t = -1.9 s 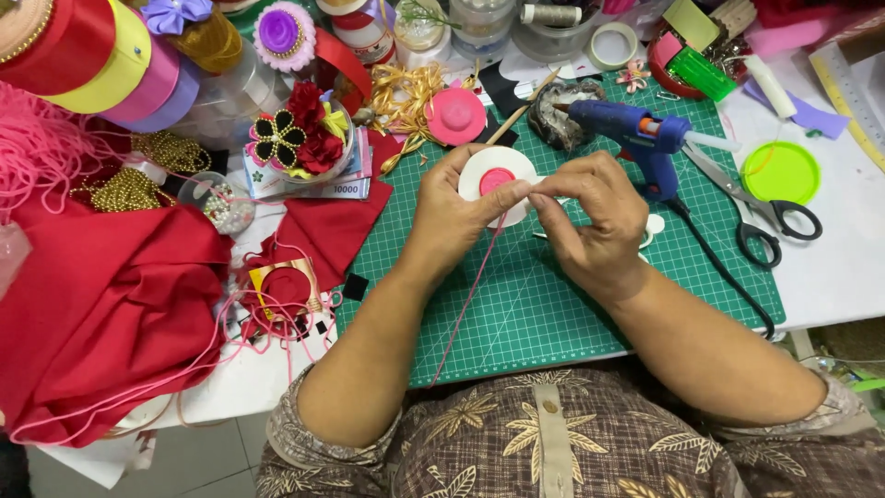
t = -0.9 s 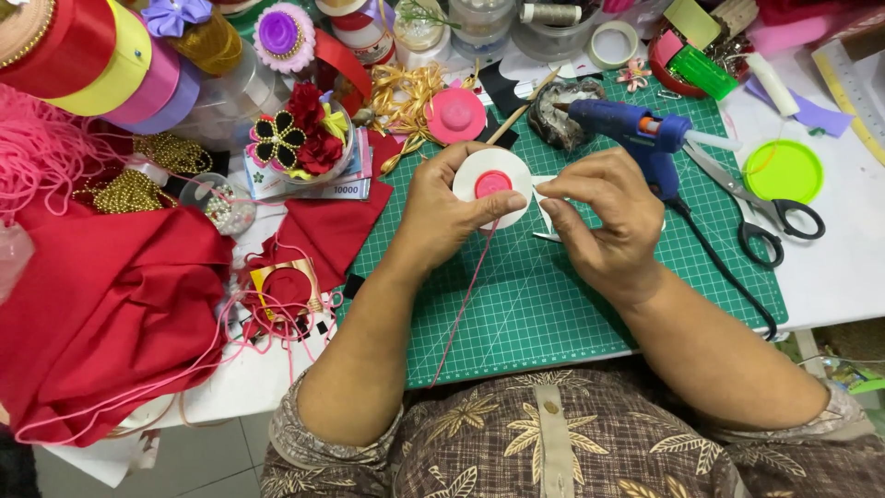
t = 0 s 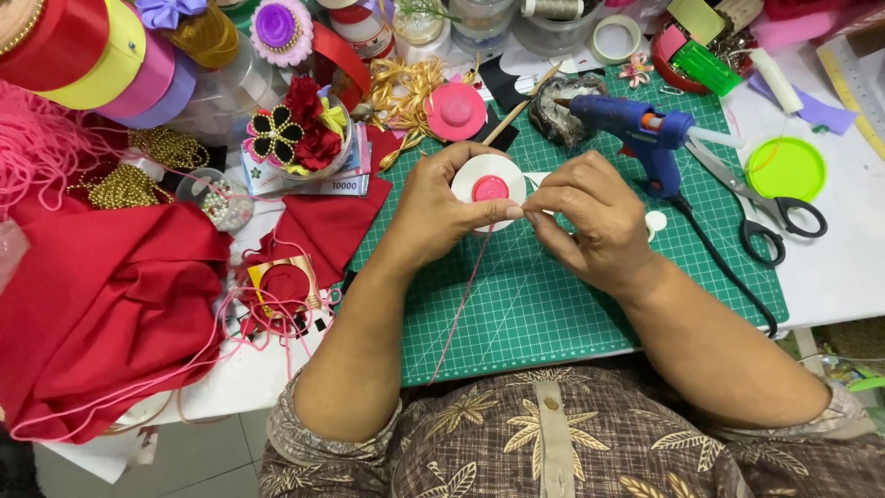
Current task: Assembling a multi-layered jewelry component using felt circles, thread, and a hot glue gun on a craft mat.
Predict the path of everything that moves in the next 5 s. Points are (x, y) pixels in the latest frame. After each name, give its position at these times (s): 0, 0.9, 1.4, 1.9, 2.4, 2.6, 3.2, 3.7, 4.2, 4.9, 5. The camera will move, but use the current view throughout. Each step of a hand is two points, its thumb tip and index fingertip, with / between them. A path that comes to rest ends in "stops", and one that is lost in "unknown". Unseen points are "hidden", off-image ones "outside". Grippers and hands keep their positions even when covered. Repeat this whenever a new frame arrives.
right hand: (524, 201)/(524, 207) (535, 203)/(526, 211) (526, 205)/(519, 208) (519, 215)/(514, 218) (523, 209)/(522, 217) (524, 210)/(521, 219) (562, 199)/(556, 223) (522, 210)/(517, 210) (519, 209)/(517, 214) (577, 199)/(564, 220) (546, 203)/(542, 218)

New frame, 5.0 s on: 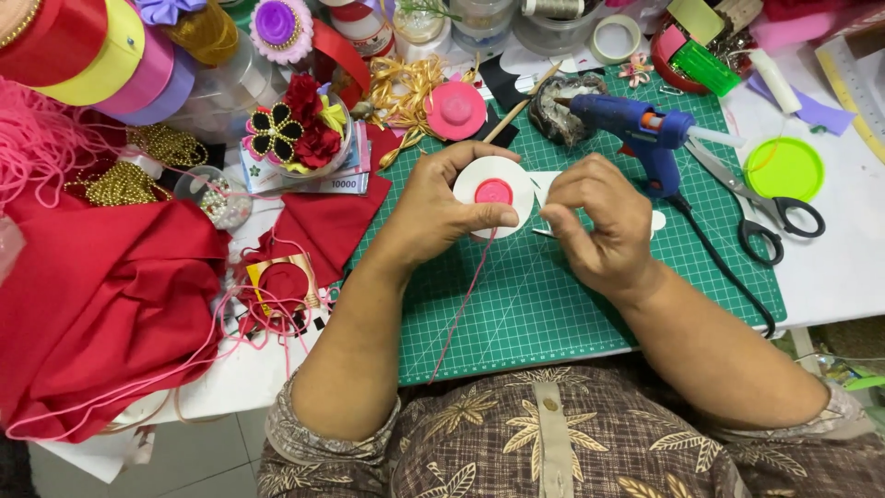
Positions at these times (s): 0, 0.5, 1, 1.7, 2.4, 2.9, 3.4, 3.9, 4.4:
white felt circle with pink center and attached cord: (494, 196) (495, 194) (482, 174) (498, 185) (489, 158) (506, 152) (506, 149) (497, 143) (495, 143)
left hand: (523, 221)/(512, 160) (525, 215)/(515, 160) (508, 181)/(493, 134) (529, 199)/(510, 148) (480, 135)/(490, 122) (512, 168)/(496, 135) (496, 149)/(496, 136) (485, 144)/(482, 131) (482, 148)/(478, 135)
right hand: (546, 202)/(542, 216) (525, 207)/(525, 211) (531, 190)/(541, 185) (533, 194)/(527, 193) (534, 187)/(539, 210) (528, 192)/(541, 168) (550, 182)/(524, 199) (574, 198)/(586, 206) (639, 185)/(670, 137)

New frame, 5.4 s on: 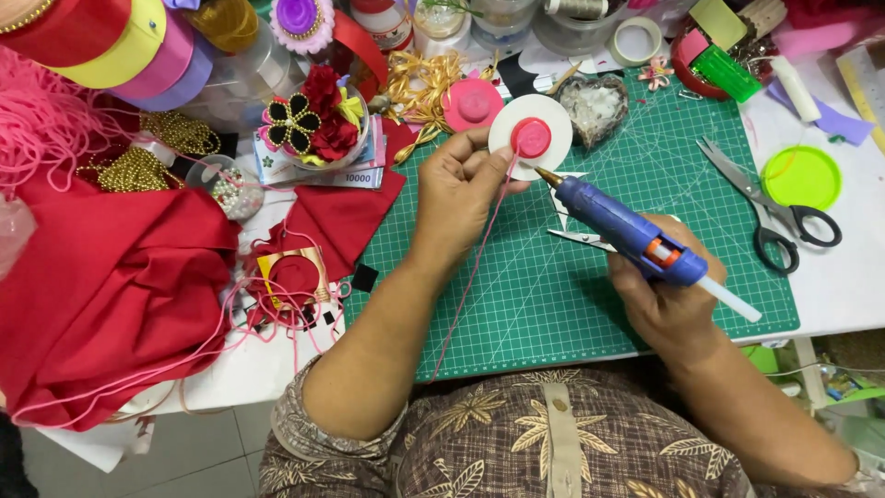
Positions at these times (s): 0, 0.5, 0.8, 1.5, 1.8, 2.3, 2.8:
left hand: (512, 151)/(512, 135) (512, 161)/(508, 154) (510, 161)/(505, 159) (509, 163)/(503, 161) (507, 161)/(503, 158) stops
right hand: (617, 257)/(629, 228) (609, 243)/(620, 236) (607, 240)/(618, 234) (603, 238)/(613, 235) (604, 237)/(613, 234) (608, 235)/(618, 235) (612, 243)/(629, 231)

